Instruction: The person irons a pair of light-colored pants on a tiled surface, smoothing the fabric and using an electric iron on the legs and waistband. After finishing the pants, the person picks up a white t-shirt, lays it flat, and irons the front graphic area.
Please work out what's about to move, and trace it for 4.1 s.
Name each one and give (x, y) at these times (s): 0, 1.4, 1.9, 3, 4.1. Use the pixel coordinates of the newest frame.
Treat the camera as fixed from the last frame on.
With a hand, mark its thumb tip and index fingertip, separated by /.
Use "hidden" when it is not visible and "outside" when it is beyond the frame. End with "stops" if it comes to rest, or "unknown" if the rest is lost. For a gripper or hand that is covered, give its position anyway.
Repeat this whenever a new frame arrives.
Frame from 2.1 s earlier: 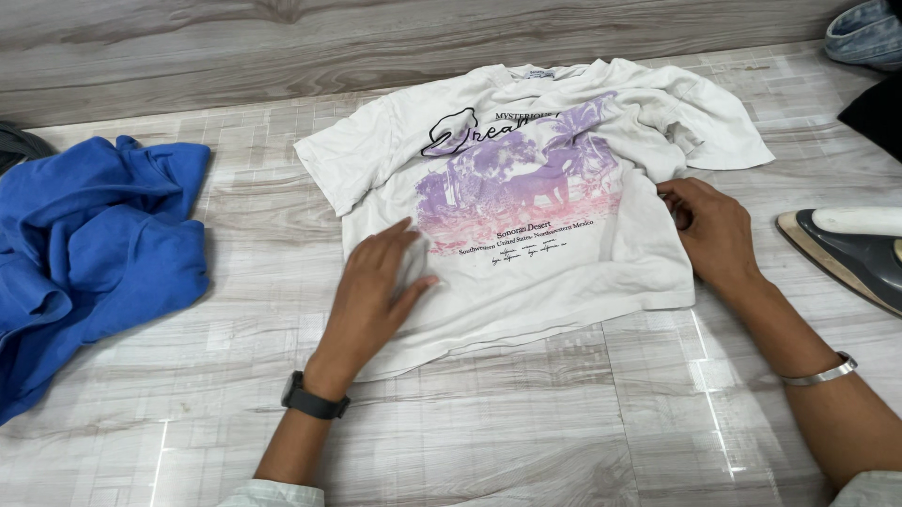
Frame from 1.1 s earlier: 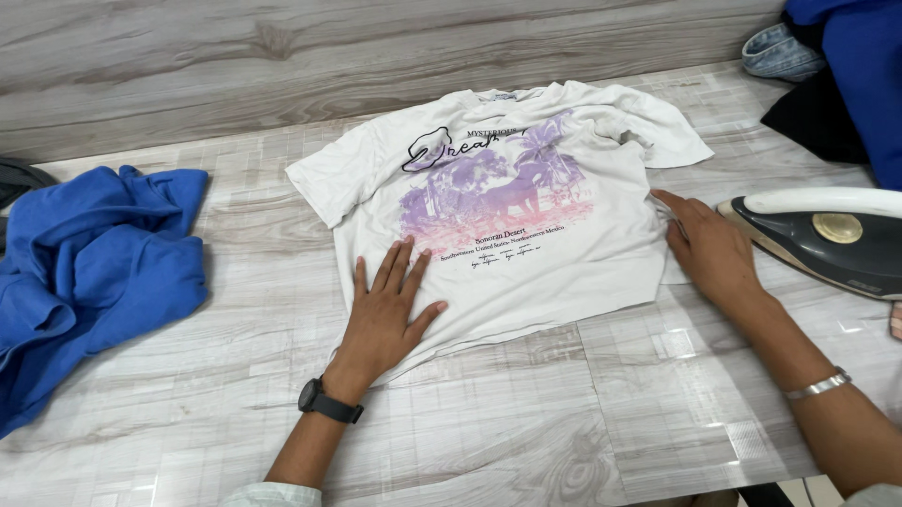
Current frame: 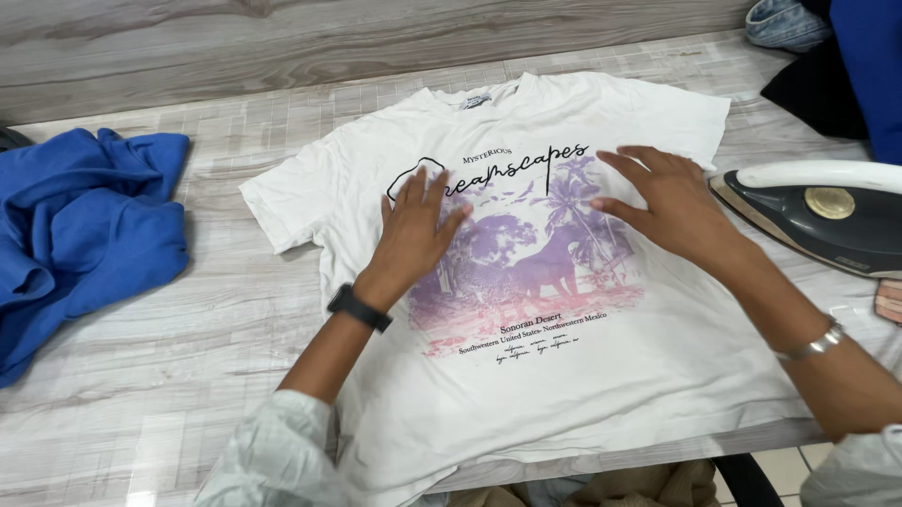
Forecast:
electric iron with white handle: (826, 214) (826, 214) (826, 214) (578, 195) (581, 95)
left hand: (465, 213)/(439, 174) (435, 203)/(395, 167) (429, 207)/(389, 171) (483, 153)/(467, 119) (479, 158)/(460, 125)
right hand: (598, 204)/(607, 154) (612, 187)/(637, 142) (698, 170)/(734, 131) (552, 152)/(595, 144) (548, 53)/(588, 51)

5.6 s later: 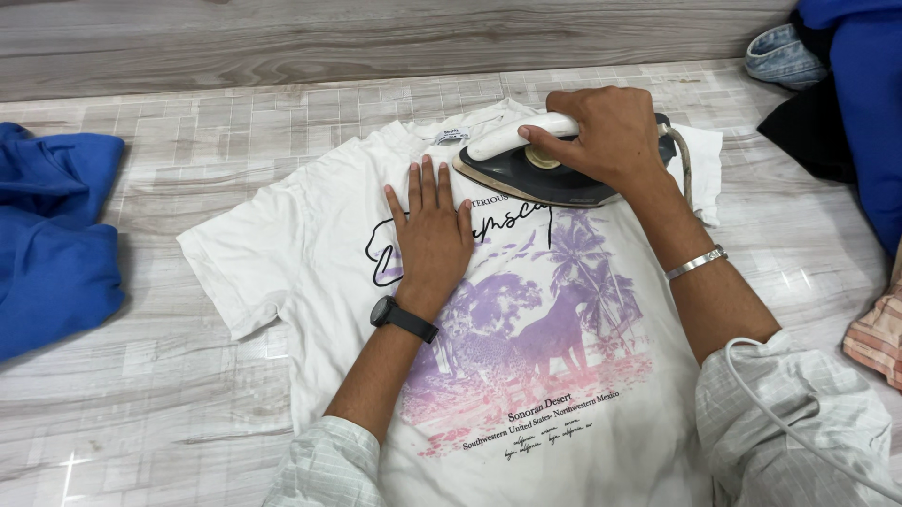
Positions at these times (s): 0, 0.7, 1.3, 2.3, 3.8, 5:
white graphic t-shirt: (519, 327) (513, 320) (483, 314) (488, 309) hidden (503, 304)
electric iron with white handle: (557, 162) (513, 189) (413, 169) (554, 174) (578, 150) (594, 142)
left hand: (467, 203)/(440, 164) (372, 178)/(347, 150) (359, 177)/(330, 151) (346, 180)/(317, 151) unknown
right hand: (519, 136)/(553, 123) (468, 171)/(510, 151) (355, 122)/(412, 124) (507, 148)/(561, 144) (546, 101)/(600, 123) (555, 100)/(606, 99)

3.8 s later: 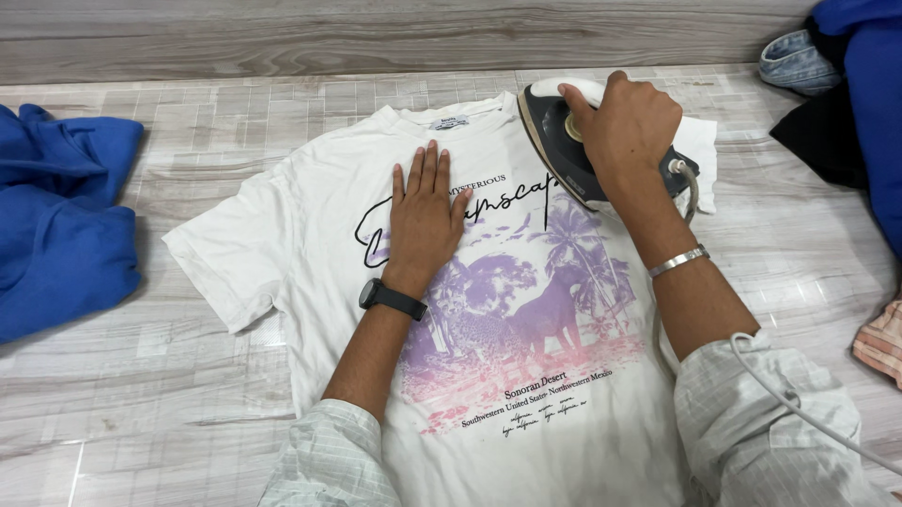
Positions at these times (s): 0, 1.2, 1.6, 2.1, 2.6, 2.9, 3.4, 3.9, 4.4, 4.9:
white graphic t-shirt: hidden (513, 294) (516, 297) (512, 295) (490, 288) stops
electric iron with white handle: (592, 144) (608, 136) (627, 150) (680, 147) (699, 154) (715, 165) (691, 142) (730, 154) (710, 173) (562, 158)
right hand: (562, 94)/(615, 117) (571, 93)/(622, 93) (591, 112)/(642, 103) (654, 111)/(699, 92) (675, 127)/(712, 110) (688, 135)/(728, 120) (666, 86)/(724, 101) (710, 109)/(764, 114) (686, 124)/(739, 119) (534, 109)/(584, 116)

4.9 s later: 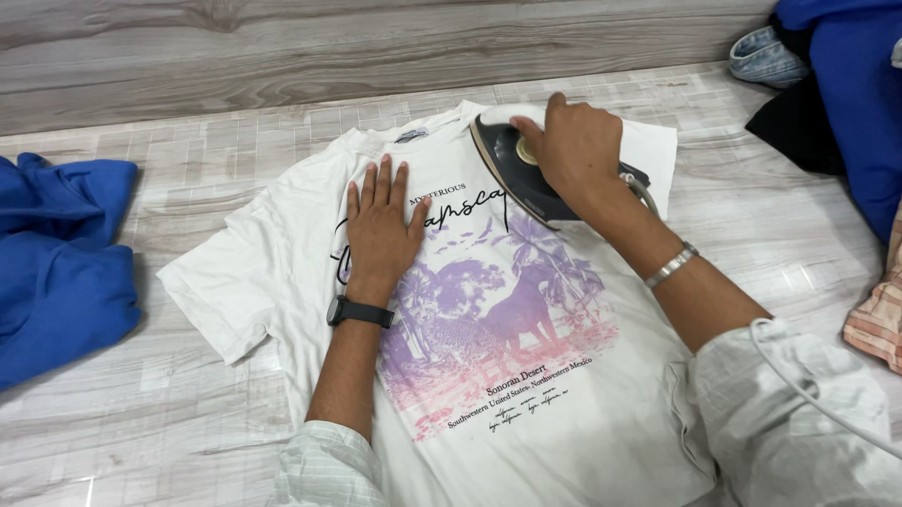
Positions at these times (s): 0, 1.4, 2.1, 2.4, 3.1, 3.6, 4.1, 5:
white graphic t-shirt: (486, 299) (476, 306) (484, 311) (476, 309) stops
electric iron with white handle: (543, 166) (516, 181) (519, 262) (483, 211) (476, 204) (478, 230) (497, 291) (568, 251)
left hand: (426, 201)/(401, 164) (415, 205)/(391, 169) (410, 201)/(389, 167) (394, 196)/(381, 167) (393, 201)/(383, 174) (387, 190)/(392, 180) (408, 206)/(397, 177) (405, 203)/(390, 170)
right hand: (512, 123)/(560, 126) (475, 144)/(521, 143) (482, 238)/(521, 217) (443, 177)/(494, 172) (437, 169)/(484, 159) (439, 211)/(478, 191) (472, 288)/(491, 252) (541, 224)/(581, 212)

